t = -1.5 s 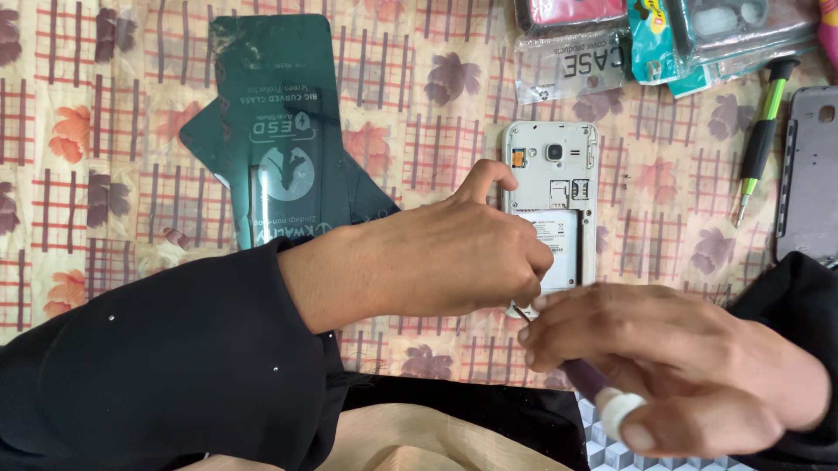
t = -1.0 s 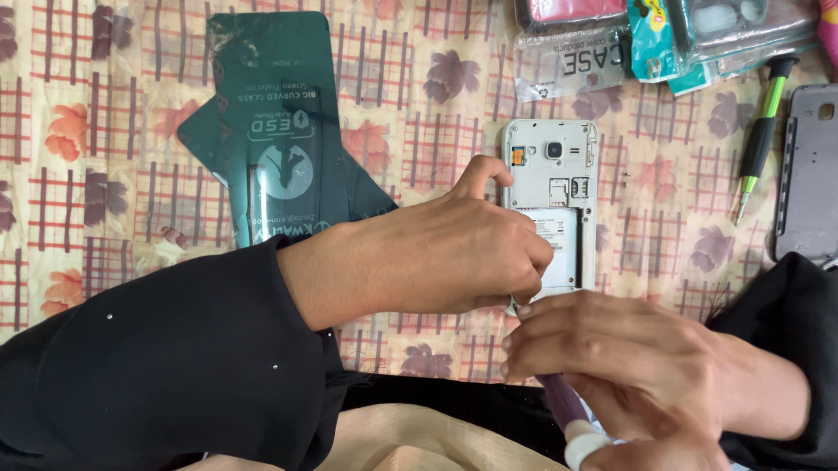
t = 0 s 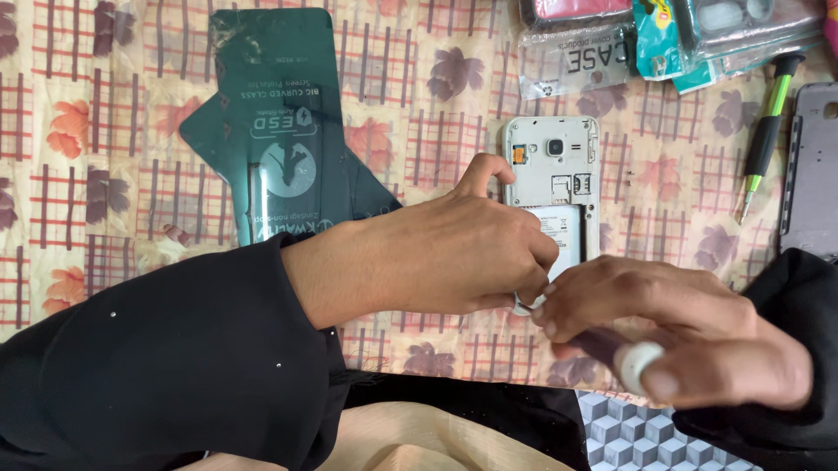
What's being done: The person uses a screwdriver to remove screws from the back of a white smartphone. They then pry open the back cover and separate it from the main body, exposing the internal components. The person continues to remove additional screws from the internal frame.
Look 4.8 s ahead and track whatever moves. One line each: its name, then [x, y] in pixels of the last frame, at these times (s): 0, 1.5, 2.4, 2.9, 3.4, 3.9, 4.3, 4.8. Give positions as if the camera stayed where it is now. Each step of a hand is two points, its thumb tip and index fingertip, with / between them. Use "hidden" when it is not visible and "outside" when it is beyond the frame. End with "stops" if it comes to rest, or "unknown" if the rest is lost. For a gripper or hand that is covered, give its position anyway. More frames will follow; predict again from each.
purple screwdriver with white cap: [587, 340] [763, 323] [705, 311] [698, 308] [744, 255] [766, 229] [833, 164] [792, 209]
white smartphone without back cover: [553, 216] [531, 213] [528, 210] [526, 210] [515, 212] [512, 215] [492, 240] [492, 240]
left hand: [510, 304]/[520, 309] [508, 293]/[508, 285] [508, 306]/[497, 290] [514, 302]/[506, 278] [502, 308]/[512, 280] [500, 295]/[492, 271] [551, 224]/[562, 176] [548, 234]/[554, 180]
right hand: [634, 399]/[618, 392] [715, 326]/[694, 291] [776, 365]/[662, 285] [768, 361]/[655, 285] [783, 296]/[723, 239] [743, 238]/outside [768, 178]/[821, 155] [727, 223]/outside

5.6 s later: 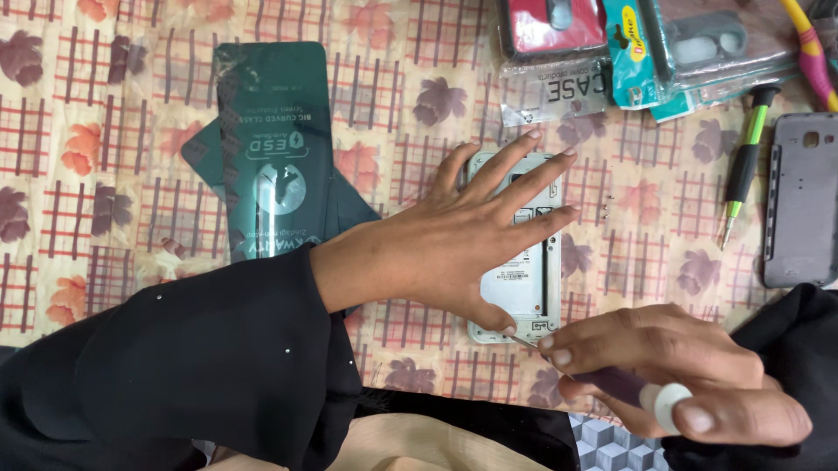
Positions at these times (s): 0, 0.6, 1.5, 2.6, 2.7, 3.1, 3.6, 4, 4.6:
purple screwdriver with white cap: [596, 374] [592, 393] [548, 371] [556, 368] [545, 383] [543, 373] [561, 379] [556, 376] [694, 303]
left hand: [495, 338]/[566, 217] [497, 339]/[563, 216] [494, 338]/[563, 217] [488, 334]/[562, 219] [488, 333]/[559, 221] [488, 332]/[559, 220] [491, 330]/[560, 218] [489, 334]/[559, 220] [475, 336]/[490, 298]
right hand: [590, 416]/[644, 385] [624, 431]/[579, 373] [592, 415]/[562, 378] [555, 409]/[540, 387] [564, 427]/[539, 381] [589, 416]/[528, 369] [604, 424]/[524, 378] [575, 369]/[590, 401] [666, 305]/outside

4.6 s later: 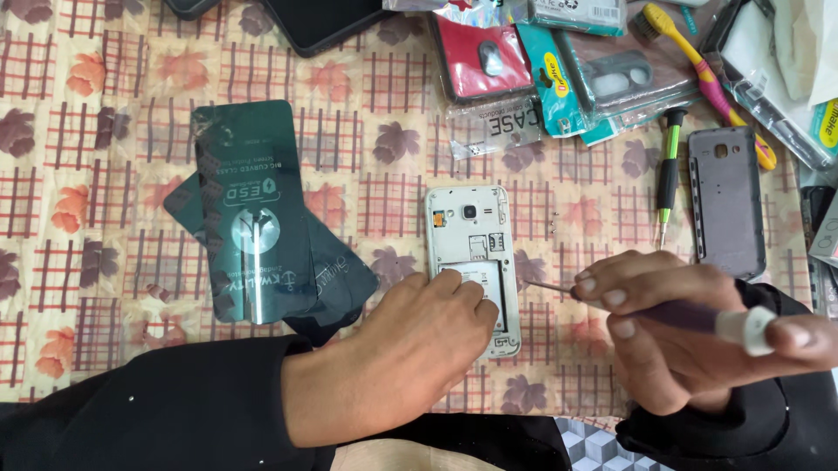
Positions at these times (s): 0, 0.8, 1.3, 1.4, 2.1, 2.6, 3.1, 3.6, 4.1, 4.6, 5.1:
purple screwdriver with white cap: [648, 307] [609, 256] [606, 250] [600, 252] [562, 248] [557, 213] [566, 244] [563, 235] [576, 240] [581, 228] [592, 236]
white smartphone without back cover: [471, 272] [492, 310] [495, 321] [495, 322] [488, 320] stops
left hand: [454, 363]/[464, 324] [482, 316]/[480, 262] [483, 317]/[491, 247] [485, 318]/[493, 248] [482, 320]/[487, 249] [484, 318]/[493, 248] [485, 319]/[487, 219] [485, 321]/[486, 225] [482, 328]/[485, 232] [484, 320]/[472, 226] [484, 323]/[471, 229]
right hand: [627, 313]/[770, 305] [583, 270]/[686, 233] [577, 260]/[690, 249] [577, 259]/[684, 251] [546, 268]/[599, 242] [546, 242]/[594, 180] [567, 262]/[610, 224] [543, 266]/[611, 235] [540, 256]/[619, 233] [548, 253]/[629, 223] [578, 244]/[669, 216]

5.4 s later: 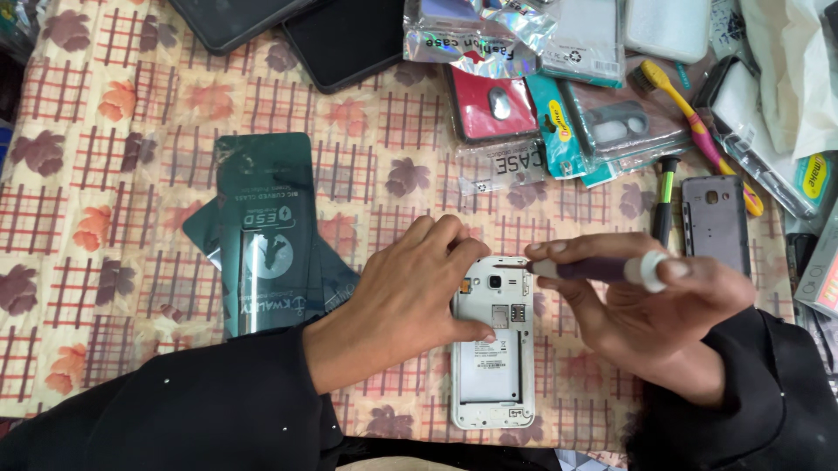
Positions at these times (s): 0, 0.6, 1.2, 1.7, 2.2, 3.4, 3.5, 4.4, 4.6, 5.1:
purple screwdriver with white cap: [577, 268] [521, 259] [522, 259] [520, 263] [512, 258] [502, 270] stops
white smartphone without back cover: [492, 341] [492, 341] [490, 341] [491, 343] [494, 348] [488, 355] [487, 354] [498, 358] stops
left hand: [486, 343]/[478, 257] [484, 344]/[472, 254] [485, 344]/[472, 260] [484, 344]/[469, 262] [471, 301]/[470, 261] [464, 270]/[468, 261] [466, 271]/[473, 258] [463, 280]/[465, 269] [464, 278]/[467, 267] [461, 276]/[459, 267]
right hand: [563, 283]/[627, 244] [510, 266]/[571, 244] [512, 267]/[572, 249] [514, 263]/[563, 248] [499, 287]/[543, 239] [495, 279]/[522, 259] [505, 273]/[516, 261] [513, 283]/[545, 267] [490, 289]/[529, 270] [498, 284]/[531, 258]

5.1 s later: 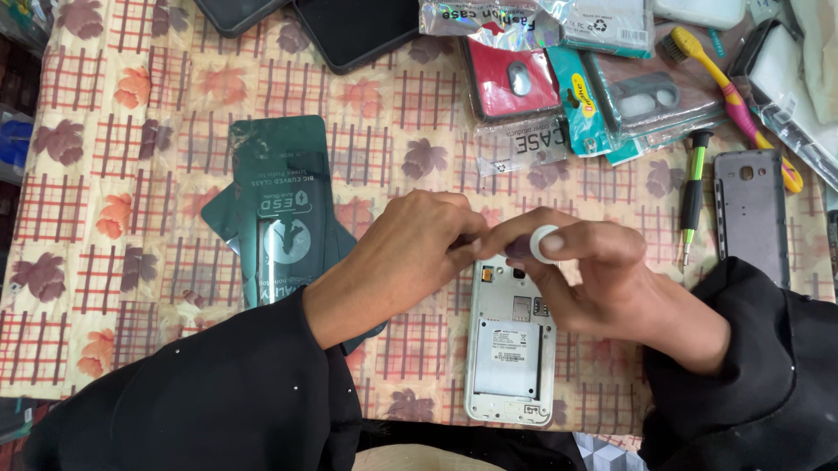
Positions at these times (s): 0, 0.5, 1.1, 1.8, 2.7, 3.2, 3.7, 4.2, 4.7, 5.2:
purple screwdriver with white cap: [519, 247] [540, 245] [647, 261] [609, 289] [610, 288] [644, 265] [638, 256] [641, 261] [684, 235] [702, 249]
white smartphone without back cover: [512, 336] [508, 334] [520, 342] [529, 342] [530, 336] [533, 334] [532, 328] [531, 325] [535, 326] [528, 331]
left hand: [477, 254]/[475, 245] [476, 257]/[477, 247] [478, 248]/[481, 233] [477, 258]/[481, 237] [461, 245]/[477, 232] [506, 281]/[495, 237] [533, 301]/[529, 258] [533, 301]/[529, 257] [536, 296]/[526, 255] [585, 245]/[578, 234]
right hand: [515, 260]/[549, 230] [536, 263]/[579, 227] [634, 279]/[705, 236] [604, 290]/[658, 288] [598, 291]/[652, 286] [623, 278]/[703, 247] [627, 267]/[710, 222] [635, 277]/[682, 244] [650, 251]/[769, 214] [658, 260]/[804, 239]

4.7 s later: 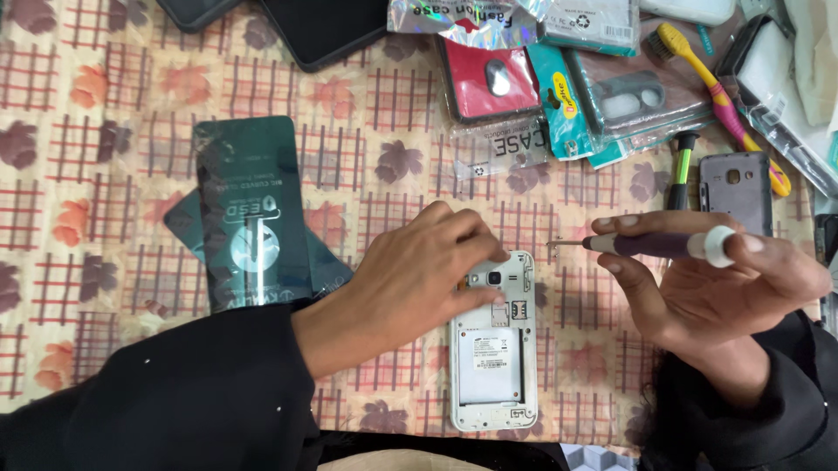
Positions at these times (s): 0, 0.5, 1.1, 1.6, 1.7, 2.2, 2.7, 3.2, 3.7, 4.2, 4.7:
purple screwdriver with white cap: [639, 245] [654, 260] [646, 266] [515, 257] [499, 258] [495, 250] [482, 252] [479, 235] [479, 230] [470, 252] [482, 229]
white smartphone without back cover: [494, 339] [487, 344] [487, 344] [487, 344] [487, 344] [478, 338] stops
left hand: [501, 305]/[492, 263] [548, 254]/[542, 241] [462, 223]/[467, 215] [441, 243]/[449, 230] [442, 244]/[449, 230] [446, 306]/[462, 249] [447, 307]/[459, 251] [451, 309]/[464, 253] [451, 309]/[456, 259] [454, 303]/[459, 255] [453, 299]/[467, 243]
right hand: [609, 259]/[715, 225] [617, 269]/[746, 253] [604, 271]/[727, 254] [503, 274]/[562, 232] [493, 277]/[543, 230] [488, 273]/[525, 218] [487, 273]/[505, 230] [477, 253]/[493, 208] [481, 256]/[515, 201] [469, 269]/[486, 221] [469, 252]/[505, 197]

